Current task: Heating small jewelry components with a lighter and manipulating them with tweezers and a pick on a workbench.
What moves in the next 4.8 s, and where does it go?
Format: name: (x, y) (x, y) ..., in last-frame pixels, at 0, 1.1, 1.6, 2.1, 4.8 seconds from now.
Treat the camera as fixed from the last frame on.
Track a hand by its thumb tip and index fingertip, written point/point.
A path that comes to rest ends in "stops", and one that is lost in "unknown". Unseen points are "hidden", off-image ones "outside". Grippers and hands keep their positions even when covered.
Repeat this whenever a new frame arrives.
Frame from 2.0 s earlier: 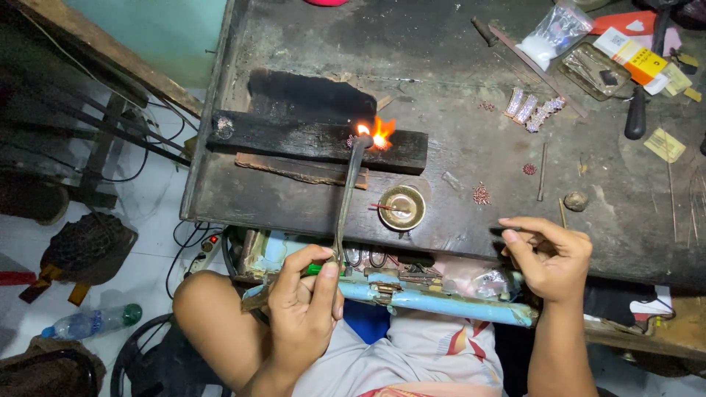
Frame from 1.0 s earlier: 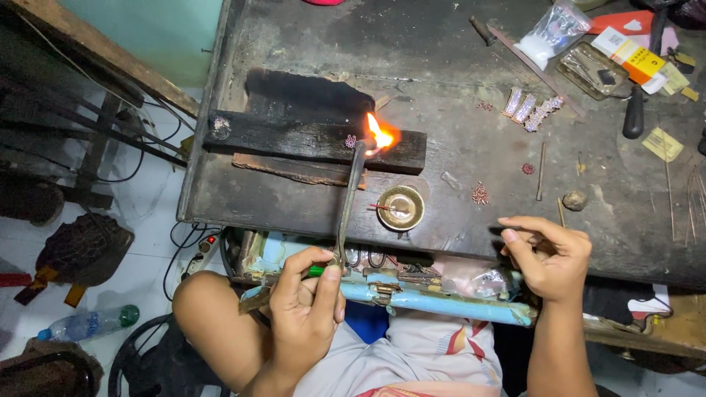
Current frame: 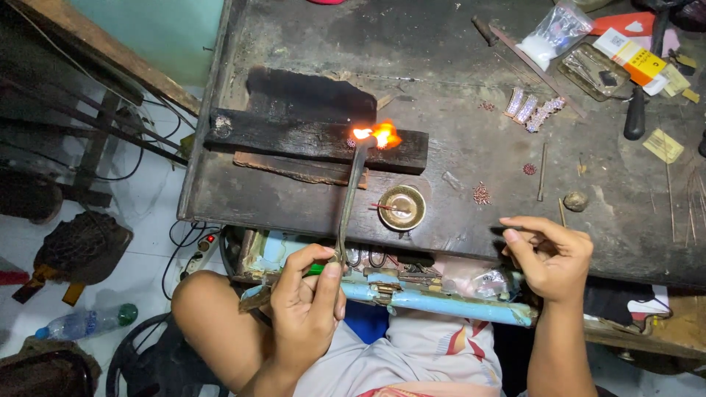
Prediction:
left hand: (337, 275)/(330, 253) (340, 265)/(336, 246) (349, 259)/(343, 240) (346, 260)/(342, 239) unknown
right hand: (508, 235)/(511, 222) (509, 237)/(510, 224) (507, 235)/(508, 223) (505, 233)/(505, 222) (444, 340)/(452, 325)

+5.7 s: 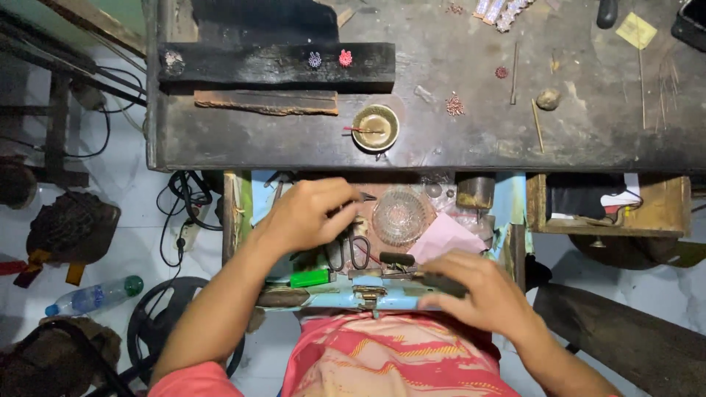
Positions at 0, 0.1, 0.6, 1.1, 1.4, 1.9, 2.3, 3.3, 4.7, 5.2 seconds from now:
light blue wooden drawer: (373, 265) (375, 250) stops
curved metal tweezers: hidden hidden hidden hidden hidden hidden hidden (308, 69) (297, 55) outside
small beaded jewelry piece: (345, 58) (345, 58) (345, 58) (345, 58) (345, 58) (345, 58) (345, 58) (345, 58) (330, 42) outside
red-handled pliers: (364, 197) (364, 197) (364, 197) (350, 190) (370, 213) stops
left hand: (355, 207)/(354, 201) (338, 183)/(340, 181) (285, 169)/(287, 174) (328, 217)/(323, 218) (314, 193)/(311, 197) (313, 196)/(309, 193) (321, 194)/(317, 191) (302, 80)/(301, 75) (286, 64)/(292, 64) outside
right hand: (420, 306)/(422, 272) (417, 271)/(416, 250) (421, 178)/(422, 177) (412, 183)/(410, 182) (412, 182)/(410, 181) (417, 189)/(416, 180) (421, 182)/(418, 179) (415, 154)/(415, 152) (413, 147)/(412, 146) (411, 154)/(412, 151)

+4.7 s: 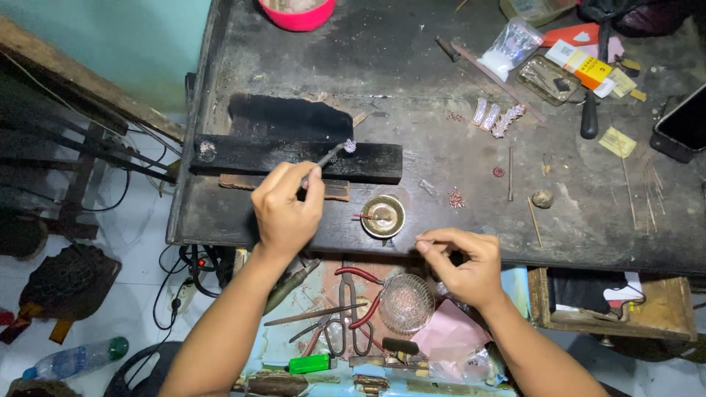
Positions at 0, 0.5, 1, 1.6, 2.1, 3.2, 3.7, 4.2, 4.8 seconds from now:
curved metal tweezers: (323, 162) (279, 21) (304, 7) (309, 45) (329, 71) (308, 75) (308, 75) (307, 70) (294, 51)
small beaded jewelry piece: (350, 146) (313, 6) (329, 22) (345, 38) (364, 69) (330, 75) (329, 78) (324, 69) (317, 36)
pink plastic bowl: (298, 10) (298, 10) outside (328, 32) (348, 58) (341, 61) stops
left hand: (313, 168)/(318, 169) (273, 30)/(274, 27) (295, 7)/(299, 4) (304, 48)/(309, 49) (320, 75)/(324, 76) (296, 73)/(298, 72) (291, 68)/(289, 83) (293, 70)/(294, 69) (287, 65)/(287, 65)

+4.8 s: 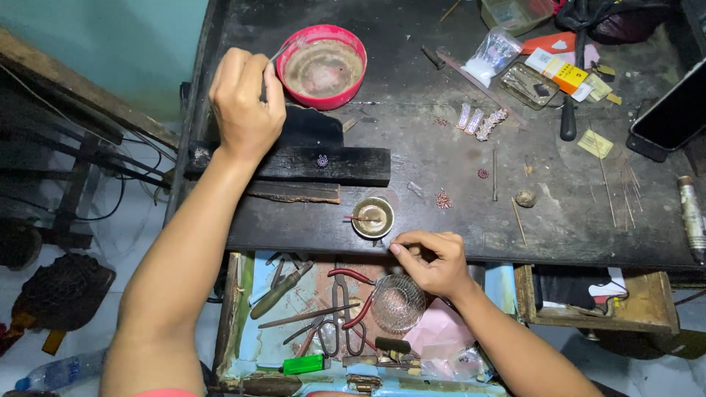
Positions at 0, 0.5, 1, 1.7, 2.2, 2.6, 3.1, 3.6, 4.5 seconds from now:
curved metal tweezers: (276, 56) (258, 116) (262, 148) (271, 164) (270, 155) (261, 158) (273, 139) (275, 136) (313, 212)
small beaded jewelry piece: (299, 42) (284, 99) (283, 135) (293, 146) (291, 136) (294, 136) (294, 136) (295, 134) (338, 189)
left hand: (270, 70)/(270, 70) (247, 120)/(251, 123) (246, 154)/(250, 156) (259, 171)/(264, 172) (256, 169)/(263, 171) (249, 169)/(255, 167) (262, 145)/(262, 145) (263, 142)/(262, 141) (299, 227)/(297, 212)
right hand: (395, 246)/(396, 244) (394, 245)/(393, 248) (393, 246)/(393, 249) (396, 245)/(395, 246) (395, 244)/(396, 245) (397, 242)/(398, 243) (396, 241)/(396, 243) (397, 241)/(395, 242) (347, 216)/(352, 186)

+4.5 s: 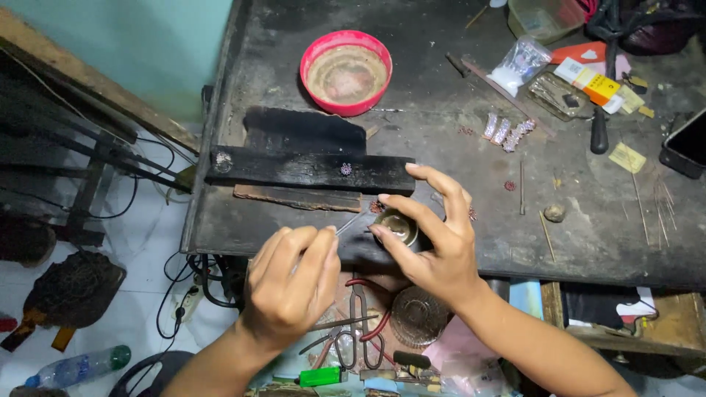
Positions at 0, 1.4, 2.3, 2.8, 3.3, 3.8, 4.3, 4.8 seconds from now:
curved metal tweezers: (345, 227) (320, 248) (316, 235) stops
small beaded jewelry piece: (376, 206) (418, 242) (426, 252) (421, 257) (421, 262) (421, 263) (422, 261) (433, 247)
left hand: (330, 242)/(331, 227) (316, 242)/(315, 229) (418, 253)/(422, 252) (404, 261)/(408, 260) (411, 266)/(414, 263) (410, 266)/(415, 264) (409, 266)/(414, 262) (409, 251)/(412, 250)
right hand: (377, 232)/(384, 202) (407, 251)/(416, 233) (420, 260)/(428, 254) (421, 259)/(423, 254) (424, 261)/(423, 262) (427, 263)/(424, 265) (427, 261)/(427, 259) (449, 229)/(451, 225)

